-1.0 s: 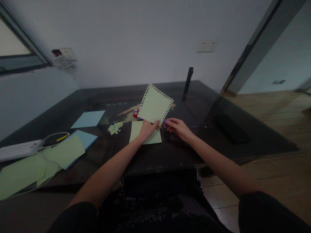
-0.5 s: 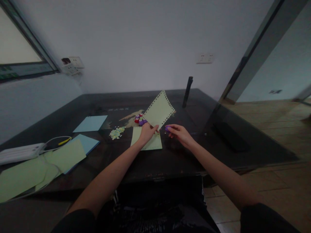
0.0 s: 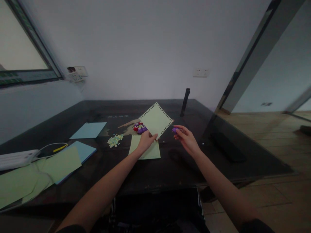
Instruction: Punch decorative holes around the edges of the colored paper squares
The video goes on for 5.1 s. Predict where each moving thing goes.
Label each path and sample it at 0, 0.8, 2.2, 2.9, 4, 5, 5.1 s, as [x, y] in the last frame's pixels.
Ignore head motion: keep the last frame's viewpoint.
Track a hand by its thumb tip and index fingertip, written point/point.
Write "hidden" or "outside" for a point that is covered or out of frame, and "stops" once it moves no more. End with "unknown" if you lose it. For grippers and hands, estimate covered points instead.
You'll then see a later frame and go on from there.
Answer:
light green paper square with punched border: [156, 120] [156, 120] [157, 121] [164, 122] [184, 144] stops
small purple craft punch: [175, 130] [175, 124] stops
left hand: [157, 135]/[157, 135] [157, 133]/[157, 134] [156, 133]/[156, 134] [153, 130]/[149, 123] [174, 154]/[175, 148] stops
right hand: [176, 130]/[175, 126] [172, 125]/[173, 124] [176, 121]/[175, 120] [174, 123]/[175, 123] [195, 144]/[193, 139] stops

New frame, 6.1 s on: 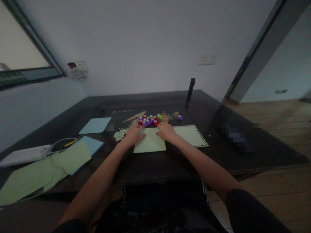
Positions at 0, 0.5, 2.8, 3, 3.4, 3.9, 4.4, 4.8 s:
light green paper square with punched border: [150, 140] [150, 140] [153, 121] [153, 121] [154, 121] [163, 115] [172, 110] [174, 113]
left hand: [145, 134]/[145, 128] [145, 135]/[145, 127] [144, 124]/[144, 126] unknown
right hand: [156, 132]/[156, 127] [157, 133]/[156, 127] [160, 127]/[160, 126] [160, 127]/[160, 126] [161, 127]/[160, 126] [167, 122]/[166, 120] [176, 121]/[175, 120] [176, 124]/[175, 122]

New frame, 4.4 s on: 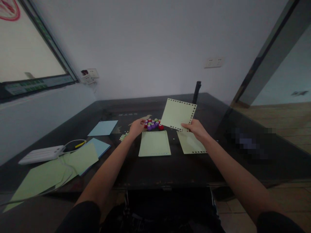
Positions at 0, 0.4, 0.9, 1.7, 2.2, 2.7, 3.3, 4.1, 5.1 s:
light green paper square with punched border: [178, 115] [178, 118] [178, 119] [184, 119] [185, 118] [184, 118] [181, 120] stops
small purple craft punch: hidden hidden [143, 121] [168, 135] [169, 133] stops
left hand: [144, 124]/[146, 122] [145, 123]/[147, 121] [145, 124]/[145, 122] [172, 137]/[171, 135] [170, 133]/[172, 132] [172, 134]/[172, 133] [171, 132]/[169, 133] stops
right hand: [181, 126]/[181, 124] [181, 128]/[181, 126] [182, 128]/[181, 125] [186, 129]/[185, 127] [185, 130]/[184, 127] [183, 131]/[183, 128] [182, 133]/[181, 130] stops

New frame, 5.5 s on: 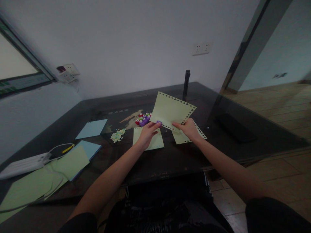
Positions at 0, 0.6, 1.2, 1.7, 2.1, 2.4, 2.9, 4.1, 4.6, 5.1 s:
light green paper square with punched border: [172, 112] [172, 111] [174, 112] [178, 116] [177, 116] [177, 117] [177, 117] [179, 116] [181, 113] [182, 113]
small purple craft punch: [159, 124] [159, 124] [160, 123] [164, 126] [164, 127] [165, 127] stops
left hand: [160, 124]/[160, 125] [161, 123]/[161, 125] [161, 123]/[162, 125] [167, 126]/[168, 127] [168, 127]/[168, 128] [167, 127]/[167, 128] [168, 127]/[168, 128] [168, 129]/[167, 128] [167, 135]/[166, 126] [165, 133]/[166, 126]
right hand: [173, 124]/[172, 121] [173, 124]/[172, 121] [174, 124]/[173, 121] [179, 128]/[178, 124] [179, 128]/[178, 124] [178, 128]/[178, 124] [179, 128]/[178, 124] [181, 126]/[180, 122] [182, 125]/[182, 121] [183, 124]/[183, 121]

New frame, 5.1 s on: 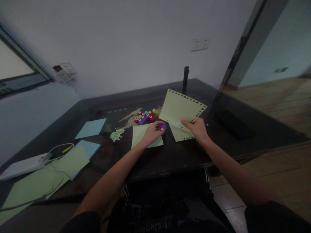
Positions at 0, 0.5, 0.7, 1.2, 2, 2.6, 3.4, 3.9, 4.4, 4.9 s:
light green paper square with punched border: [181, 111] [185, 108] [189, 104] [210, 101] [207, 100] [205, 104] [184, 115] [186, 124] [186, 127] [186, 128]
small purple craft punch: [162, 127] [158, 123] [159, 122] [166, 113] [174, 111] stops
left hand: [164, 131]/[165, 124] [157, 120]/[161, 119] [161, 124]/[161, 119] [169, 116]/[169, 112] [174, 113]/[175, 110] [171, 112]/[171, 104] [170, 120]/[167, 116] [174, 130]/[175, 130] [174, 133]/[176, 132] [175, 134]/[176, 132]
right hand: [182, 122]/[182, 118] [184, 120]/[184, 117] [187, 118]/[188, 115] [204, 114]/[204, 111] [202, 115]/[202, 112] [203, 114]/[202, 113] [196, 117]/[196, 116] [196, 122]/[196, 117] [197, 125]/[195, 121] [197, 125]/[195, 121]

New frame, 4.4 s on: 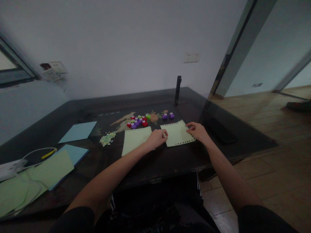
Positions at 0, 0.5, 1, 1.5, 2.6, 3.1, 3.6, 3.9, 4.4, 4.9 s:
light green paper square with punched border: [137, 140] [137, 140] [137, 140] [137, 140] [137, 140] [137, 140] [137, 140] [137, 140] [137, 139] [136, 134]
left hand: [166, 138]/[168, 137] [167, 139]/[168, 137] [166, 139]/[168, 137] [167, 139]/[168, 137] [133, 131]/[135, 130] [131, 136]/[130, 129] [130, 137]/[130, 131] [130, 137]/[130, 129] [130, 136]/[129, 129] [128, 128]/[130, 124]
right hand: [188, 131]/[186, 127] [187, 131]/[186, 127] [188, 131]/[187, 127] [188, 131]/[186, 127] [167, 127]/[166, 126] [147, 132]/[148, 127] [148, 131]/[148, 127] [149, 128]/[149, 128] [148, 126]/[149, 127] [149, 120]/[152, 120]

